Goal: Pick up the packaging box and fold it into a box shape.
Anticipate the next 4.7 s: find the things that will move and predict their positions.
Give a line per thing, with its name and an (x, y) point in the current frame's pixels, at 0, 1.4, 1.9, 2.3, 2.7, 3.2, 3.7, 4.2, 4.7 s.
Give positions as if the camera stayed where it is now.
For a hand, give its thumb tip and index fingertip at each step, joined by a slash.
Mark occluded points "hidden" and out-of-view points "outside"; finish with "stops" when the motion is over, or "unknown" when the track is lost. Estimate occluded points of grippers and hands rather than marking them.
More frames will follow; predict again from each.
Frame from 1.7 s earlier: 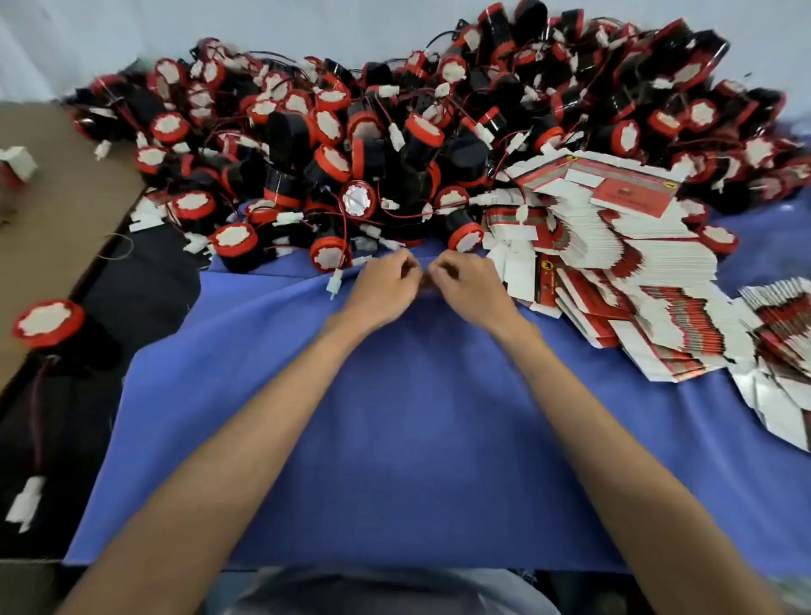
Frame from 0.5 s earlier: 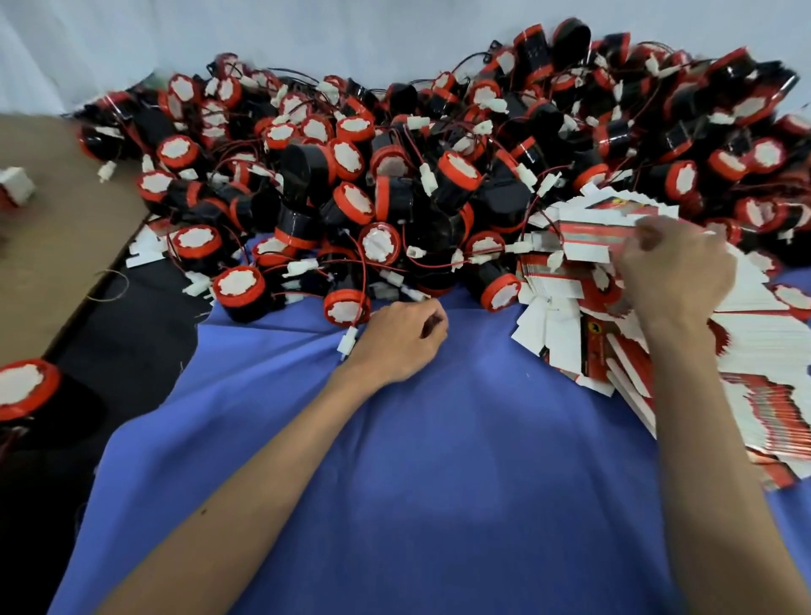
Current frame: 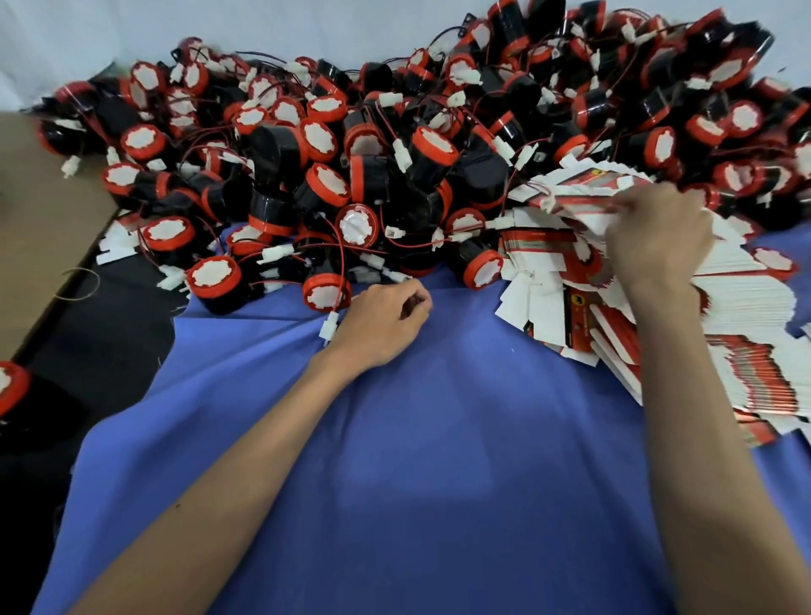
red and white packaging box: (598, 203) (728, 252) (602, 262) (484, 344) (483, 369) (470, 341) (457, 312) (465, 326) (480, 323)
left hand: (424, 303)/(427, 312) (420, 288)/(430, 300) (440, 306)/(454, 326) (432, 317)/(441, 291) (448, 337)/(482, 348) (467, 340)/(437, 264) (450, 335)/(431, 257) (452, 322)/(450, 265) (440, 335)/(458, 272)
right hand: (638, 218)/(620, 200) (543, 319)/(586, 216) (611, 306)/(567, 273) (453, 396)/(446, 343) (442, 394)/(487, 287) (473, 385)/(458, 315) (480, 383)/(454, 322) (451, 383)/(469, 292) (490, 360)/(494, 283)

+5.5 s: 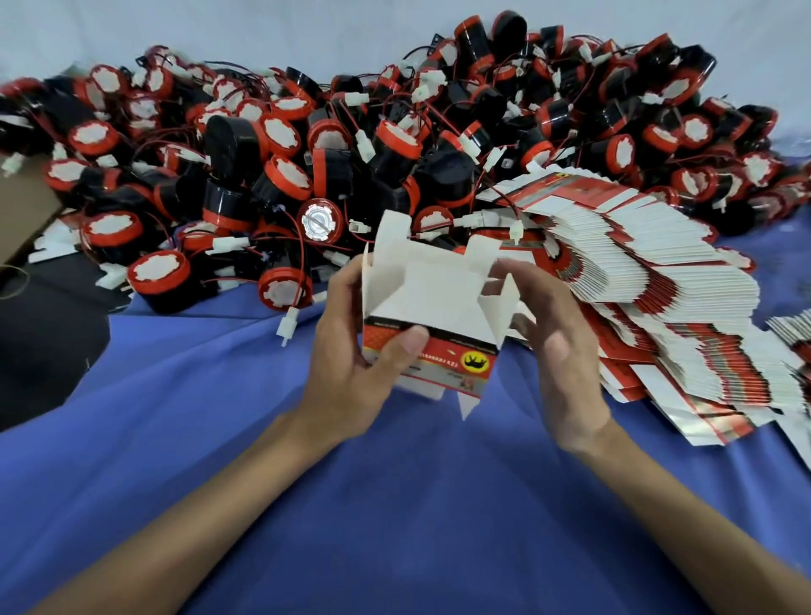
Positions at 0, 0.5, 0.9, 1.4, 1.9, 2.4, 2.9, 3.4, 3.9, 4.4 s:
red and white packaging box: (433, 323) (447, 338) (452, 342) (454, 361) (442, 372) (426, 375) (435, 379) (441, 380) (448, 373) (440, 374)
left hand: (423, 311)/(391, 250) (433, 328)/(421, 269) (423, 307)/(415, 258) (409, 293)/(456, 292) (413, 314)/(439, 298) (427, 314)/(442, 312) (407, 323)/(438, 321) (411, 339)/(445, 347) (430, 330)/(444, 314) (423, 323)/(416, 349)
right hand: (538, 306)/(500, 253) (484, 342)/(506, 284) (485, 330)/(525, 273) (507, 310)/(465, 290) (466, 347)/(465, 299) (452, 363)/(446, 345) (469, 363)/(443, 357) (471, 340)/(450, 374) (450, 354)/(440, 321) (438, 359)/(431, 340)

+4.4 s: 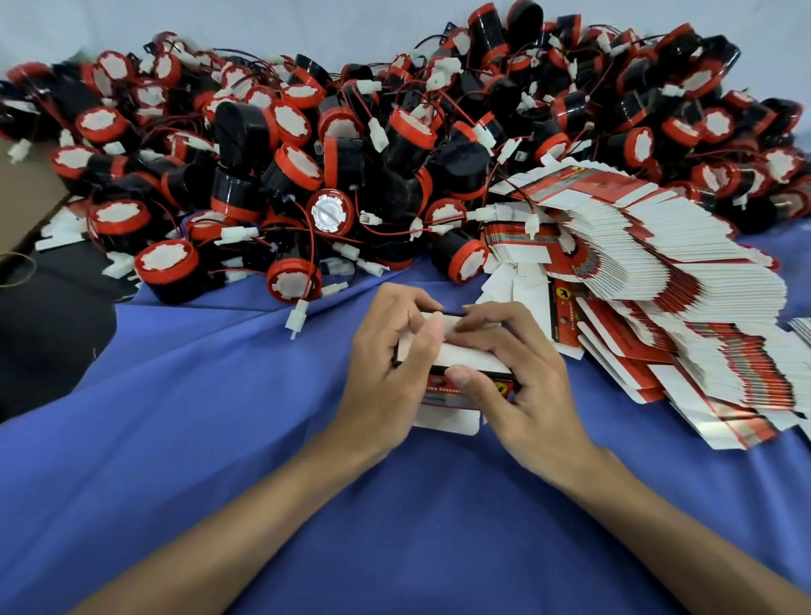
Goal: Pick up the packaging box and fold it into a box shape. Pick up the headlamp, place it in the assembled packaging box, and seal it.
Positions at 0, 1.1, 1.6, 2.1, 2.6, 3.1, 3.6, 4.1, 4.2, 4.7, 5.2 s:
red and white packaging box: (454, 370) (449, 351) (459, 325) (469, 318) (448, 323) (399, 301) (386, 279) (374, 261) stops
black and red headlamp: (461, 256) (461, 256) (461, 256) (461, 256) (479, 284) (495, 310) (510, 334) (468, 356) (467, 361) (451, 372) (449, 379)
left hand: (437, 317)/(429, 344) (451, 322)/(433, 304) (500, 358)/(428, 275) (435, 300)/(443, 312) (433, 363)/(429, 289) (418, 336)/(380, 247) (397, 319)/(347, 219) (457, 378)/(455, 334) (462, 381)/(460, 329) (461, 384)/(463, 324) (462, 386)/(461, 339)
right hand: (453, 355)/(444, 335) (445, 374)/(454, 323) (494, 333)/(473, 283) (460, 329)/(510, 241) (431, 223)/(402, 202) (437, 248)/(447, 204) (493, 321)/(495, 296) (444, 387)/(452, 302) (435, 411)/(443, 302) (429, 422)/(441, 283) (432, 421)/(456, 279)

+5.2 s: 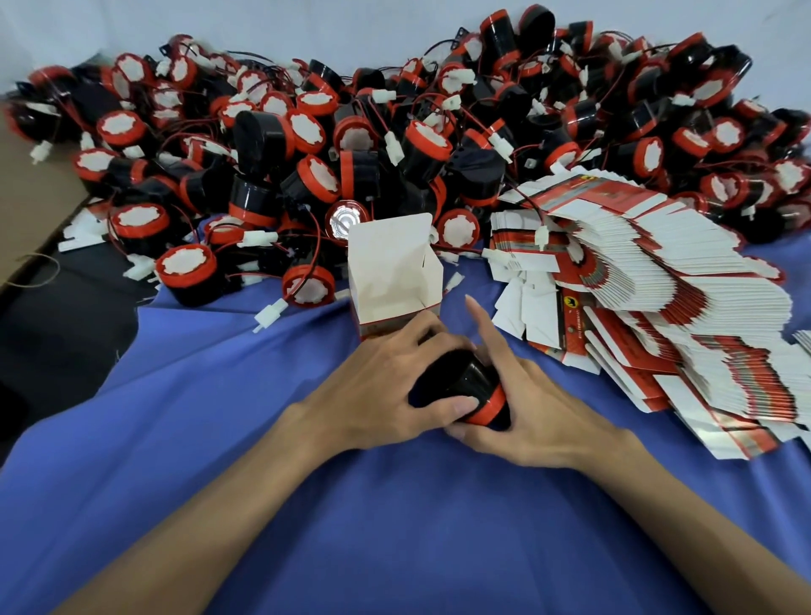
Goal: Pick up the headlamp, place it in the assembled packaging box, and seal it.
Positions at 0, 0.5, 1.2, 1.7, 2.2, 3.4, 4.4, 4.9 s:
red and white packaging box: (395, 285) (395, 285) (395, 285) (395, 285) (395, 285) (396, 295) (398, 309) (396, 312)
black and red headlamp: (463, 389) (457, 360) (453, 344) (444, 340) (444, 341) (400, 300) (397, 313) (397, 313)
left hand: (473, 394)/(471, 347) (473, 392)/(459, 311) (473, 376)/(436, 294) (469, 368)/(439, 294) (459, 351)/(424, 302) (427, 323)/(365, 290) (408, 302)/(385, 304) (392, 313)/(394, 265)
right hand: (443, 427)/(468, 290) (465, 382)/(470, 289) (449, 374)/(451, 329) (476, 352)/(475, 300) (422, 375)/(451, 290) (441, 307)/(402, 273) (434, 308)/(427, 296) (439, 314)/(441, 298)

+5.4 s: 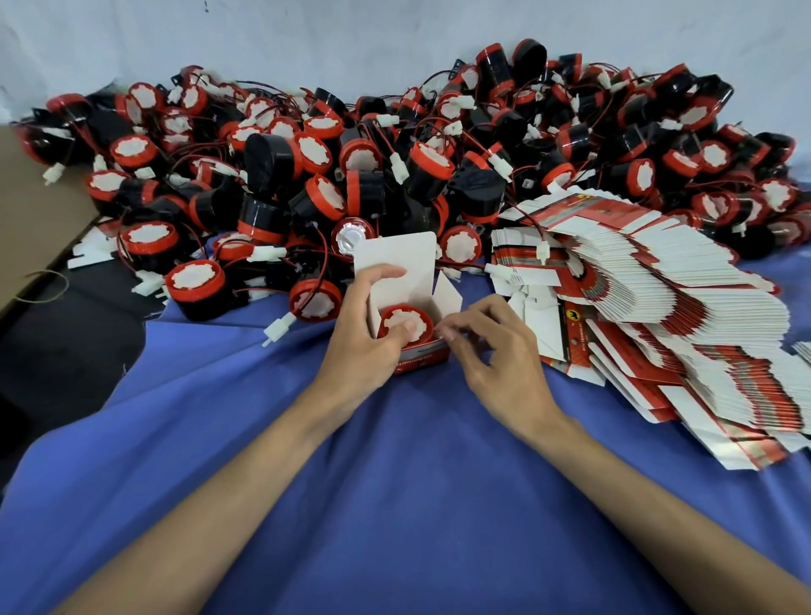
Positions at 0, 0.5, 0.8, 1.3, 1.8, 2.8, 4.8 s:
red and white packaging box: (408, 321) (406, 318) (414, 327) (424, 351) (422, 347) (421, 344) (363, 355)
left hand: (415, 321)/(411, 271) (408, 316)/(404, 261) (411, 291)/(434, 274) (429, 328)/(436, 309) (426, 339)/(433, 299) (427, 353)/(432, 314) (287, 288)/(266, 295)
right hand: (450, 328)/(442, 321) (457, 335)/(451, 290) (460, 347)/(427, 331) (460, 305)/(442, 306) (441, 338)/(444, 306) (464, 362)/(433, 328) (411, 402)/(395, 334)

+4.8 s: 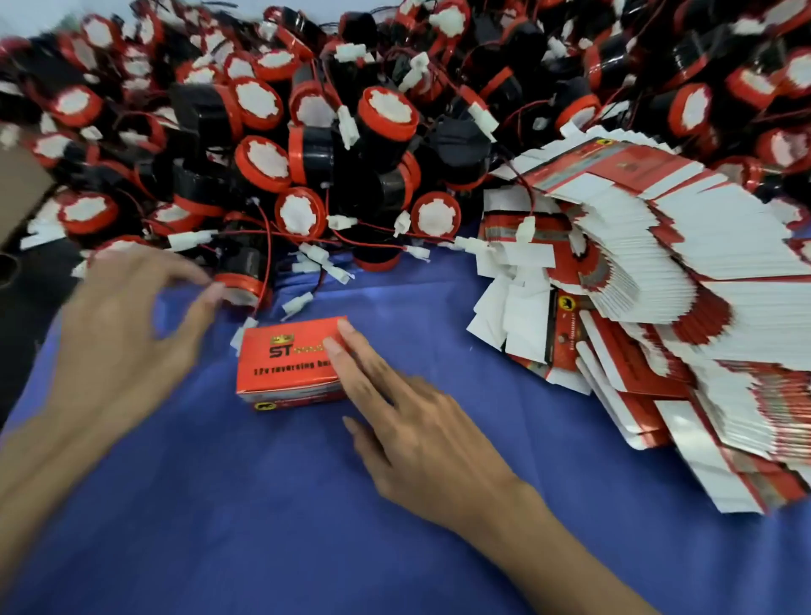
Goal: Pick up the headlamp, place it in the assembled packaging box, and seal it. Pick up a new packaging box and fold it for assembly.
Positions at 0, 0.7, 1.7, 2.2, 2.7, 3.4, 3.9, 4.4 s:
red and white packaging box: (294, 364) (325, 320) (174, 364) stops
red and white packaging box: hidden hidden hidden hidden hidden (340, 312) (393, 328) (420, 393)
flat red and white box blank: (611, 167) (611, 167) (611, 180) (645, 141) (408, 325) (442, 346) (774, 326) (774, 326)
left hand: (211, 284)/(197, 287) (368, 314)/(370, 296) (373, 340)/(363, 330) (373, 350)/(368, 348) (331, 316)/(350, 317) (355, 326)/(343, 309) (350, 323)/(347, 303) (433, 438)/(427, 345)
right hand: (351, 413)/(331, 339) (579, 223)/(628, 212) (549, 229)/(577, 164) (690, 142)/(679, 131) (479, 266)/(474, 300) (494, 326)/(503, 325) (448, 384)/(461, 325) (415, 490)/(464, 310)

